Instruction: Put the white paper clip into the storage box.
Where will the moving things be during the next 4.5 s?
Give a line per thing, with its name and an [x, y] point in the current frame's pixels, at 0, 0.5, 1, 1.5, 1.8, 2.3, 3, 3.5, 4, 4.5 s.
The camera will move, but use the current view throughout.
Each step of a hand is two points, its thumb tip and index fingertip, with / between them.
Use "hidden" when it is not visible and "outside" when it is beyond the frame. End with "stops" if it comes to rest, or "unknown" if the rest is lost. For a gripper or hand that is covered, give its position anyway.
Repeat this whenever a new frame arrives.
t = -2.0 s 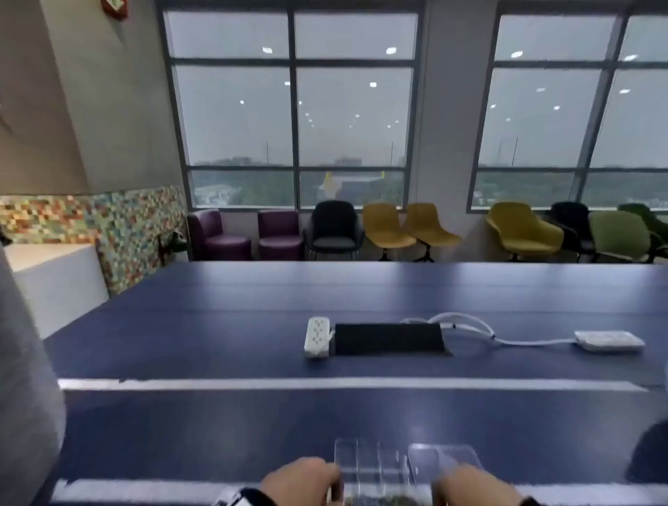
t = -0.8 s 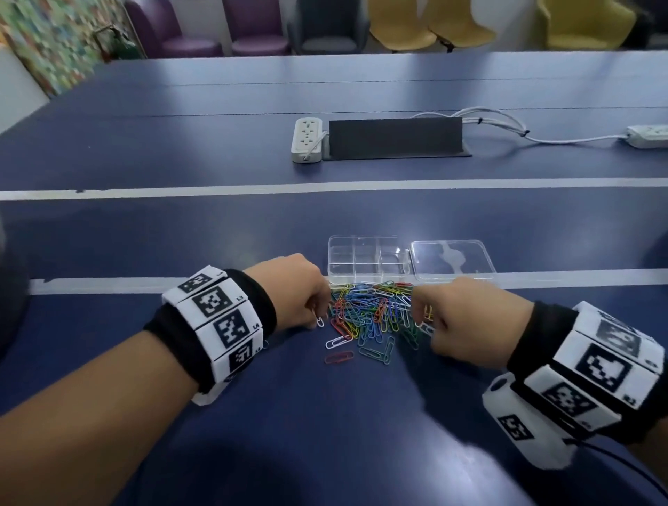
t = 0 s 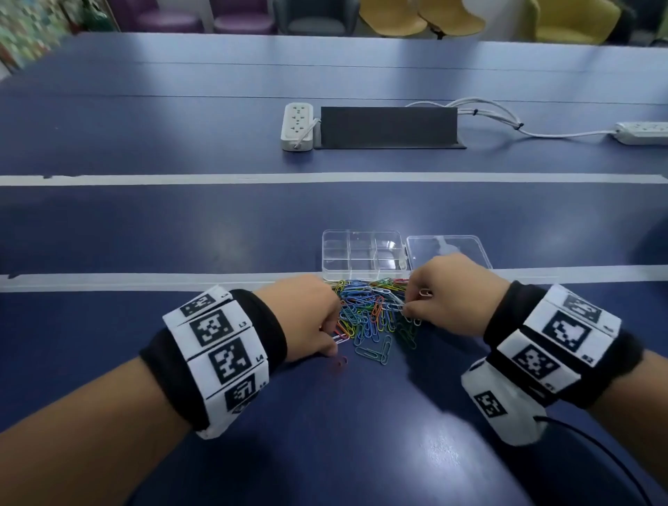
white paper clip: [340, 338] [339, 318] [344, 263] hidden hidden hidden hidden hidden hidden hidden
small bunch of white paper clips: [424, 294] [419, 316] [436, 306] hidden hidden hidden hidden hidden hidden hidden
left hand: [343, 344]/[328, 333] [336, 309]/[351, 311] [342, 259]/[335, 278] [330, 246]/[350, 244] [333, 250]/[359, 242] [310, 271]/[310, 262] [359, 290]/[367, 288] [339, 305]/[339, 304] [327, 267]/[328, 274] [337, 274]/[338, 272]
right hand: [399, 302]/[404, 306] [420, 319]/[429, 311] [419, 288]/[423, 302] [383, 311]/[394, 310] [387, 311]/[400, 307] [351, 246]/[336, 254] [387, 279]/[386, 284] [391, 296]/[388, 299] [379, 278]/[368, 288] [369, 290]/[370, 292]

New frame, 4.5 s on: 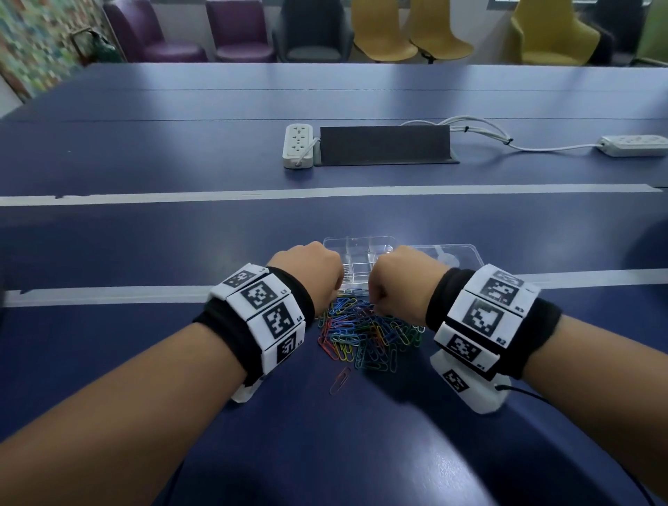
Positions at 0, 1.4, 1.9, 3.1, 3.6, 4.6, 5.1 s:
left hand: [339, 283]/[340, 281] [345, 264]/[358, 270] [338, 253]/[358, 257] [313, 268]/[322, 256] [363, 309]/[366, 296] [348, 297]/[349, 303] [347, 283]/[363, 292]
right hand: [371, 297]/[371, 300] [414, 306]/[419, 314] [402, 297]/[415, 305] [333, 239]/[312, 236] [421, 318]/[411, 310] [436, 281]/[424, 288] [438, 327]/[445, 334]

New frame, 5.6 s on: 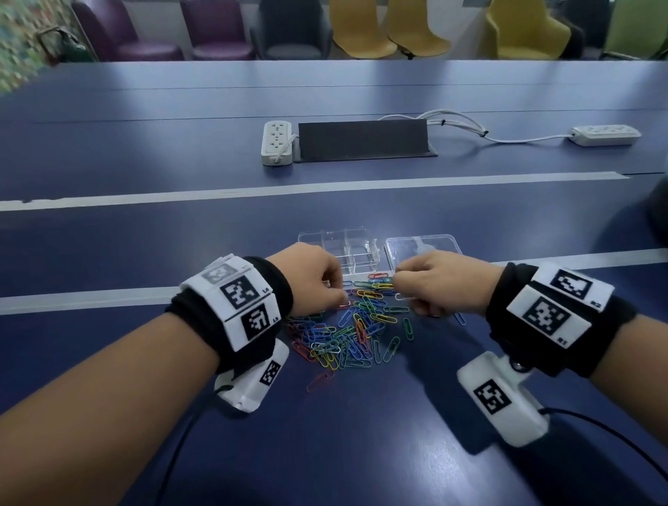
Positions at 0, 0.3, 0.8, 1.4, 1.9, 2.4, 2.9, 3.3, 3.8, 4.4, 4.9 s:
left hand: [347, 288]/[338, 292] [335, 298]/[327, 298] [327, 295]/[320, 299] [323, 304]/[319, 304] [313, 301]/[308, 295] [301, 262]/[306, 260] [305, 249]/[331, 231] [308, 270]/[303, 267] [303, 283]/[301, 287] [304, 270]/[305, 279] [313, 251]/[311, 257]
right hand: [390, 285]/[411, 298] [391, 301]/[391, 299] [373, 295]/[359, 299] [330, 293]/[328, 310] [344, 316]/[359, 321] [336, 316]/[344, 321] [328, 240]/[328, 242] [315, 240]/[308, 237] [326, 238]/[301, 240] [327, 248]/[307, 256] [345, 235]/[327, 235]

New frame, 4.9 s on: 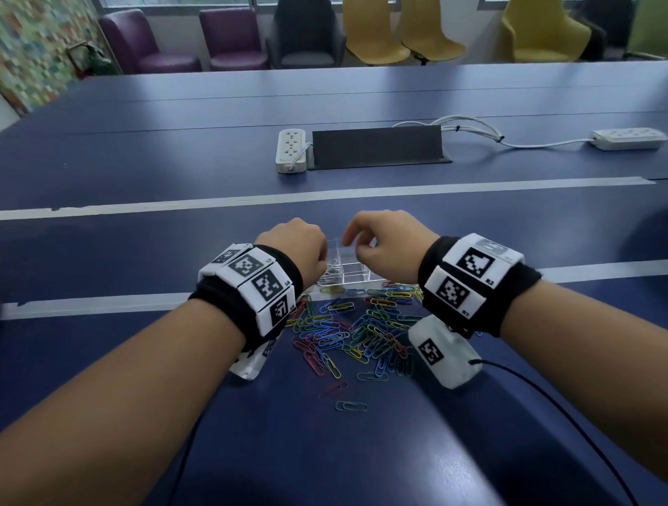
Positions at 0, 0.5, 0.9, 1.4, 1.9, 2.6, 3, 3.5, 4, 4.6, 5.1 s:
left hand: [326, 259]/[324, 264] [333, 280]/[335, 285] [333, 302]/[330, 301] [330, 299]/[323, 300] [323, 296]/[322, 295] [328, 293]/[321, 294] [313, 277]/[326, 277] [308, 282]/[322, 284] [324, 320]/[329, 310] [317, 322]/[312, 321] [327, 324]/[319, 312]
right hand: [358, 244]/[341, 243] [346, 294]/[350, 290] [369, 277]/[353, 278] [348, 306]/[340, 301] [351, 288]/[336, 288] [354, 322]/[355, 322] [371, 283]/[354, 291] [326, 331]/[321, 322] [328, 319]/[342, 309] [350, 285]/[349, 299] [343, 288]/[343, 293]

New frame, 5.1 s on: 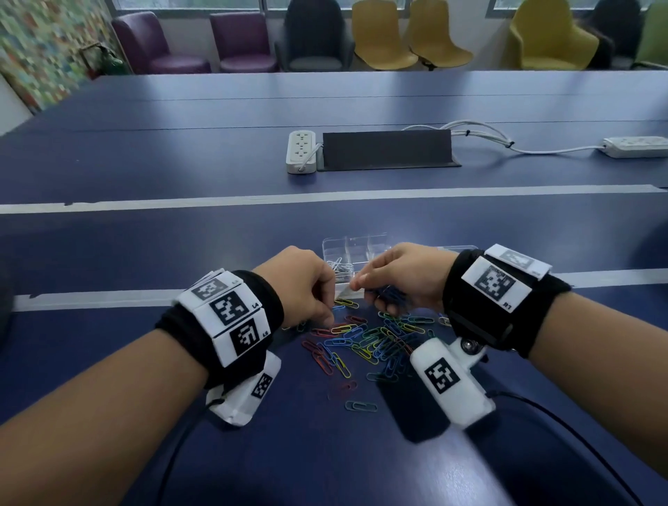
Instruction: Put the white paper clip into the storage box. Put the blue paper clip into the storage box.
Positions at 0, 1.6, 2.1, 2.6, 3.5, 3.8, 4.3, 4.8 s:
bunch of blue paper clips: [390, 295] [349, 231] [332, 245] stops
left hand: [337, 323]/[329, 311] [333, 239]/[344, 215] [321, 237]/[340, 219] [301, 263]/[305, 261] [266, 339]/[269, 343] [271, 334]/[281, 337] [330, 313]/[331, 320] [333, 338]/[336, 340]
right hand: [353, 288]/[353, 293] [330, 202]/[333, 213] [319, 185]/[318, 194] [323, 221]/[316, 231] [290, 293]/[290, 297] [296, 301]/[286, 294] [360, 272]/[353, 281] [353, 328]/[352, 328]

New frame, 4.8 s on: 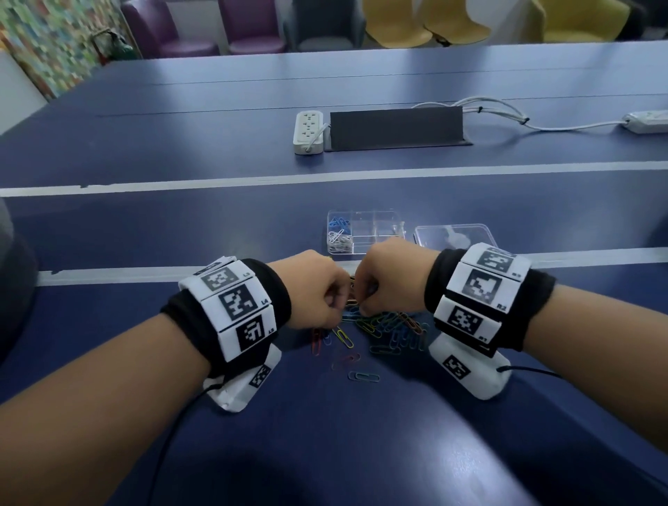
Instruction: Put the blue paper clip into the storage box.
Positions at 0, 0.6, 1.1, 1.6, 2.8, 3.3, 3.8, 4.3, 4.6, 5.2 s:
left hand: [338, 312]/[340, 314] [331, 319]/[327, 315] [330, 325]/[334, 326] [329, 328]/[325, 329] [327, 324]/[320, 321] [326, 326]/[313, 322] [353, 227]/[347, 227] [367, 211]/[380, 209] [374, 209]/[389, 205] [402, 277]/[407, 274]
right hand: [358, 303]/[357, 304] [355, 275]/[379, 286] [370, 301]/[370, 304] [374, 305]/[377, 302] [339, 207]/[347, 204] [335, 206]/[331, 203] [392, 207]/[381, 215] [427, 265]/[419, 273] [408, 254]/[401, 259] [404, 256]/[419, 262]

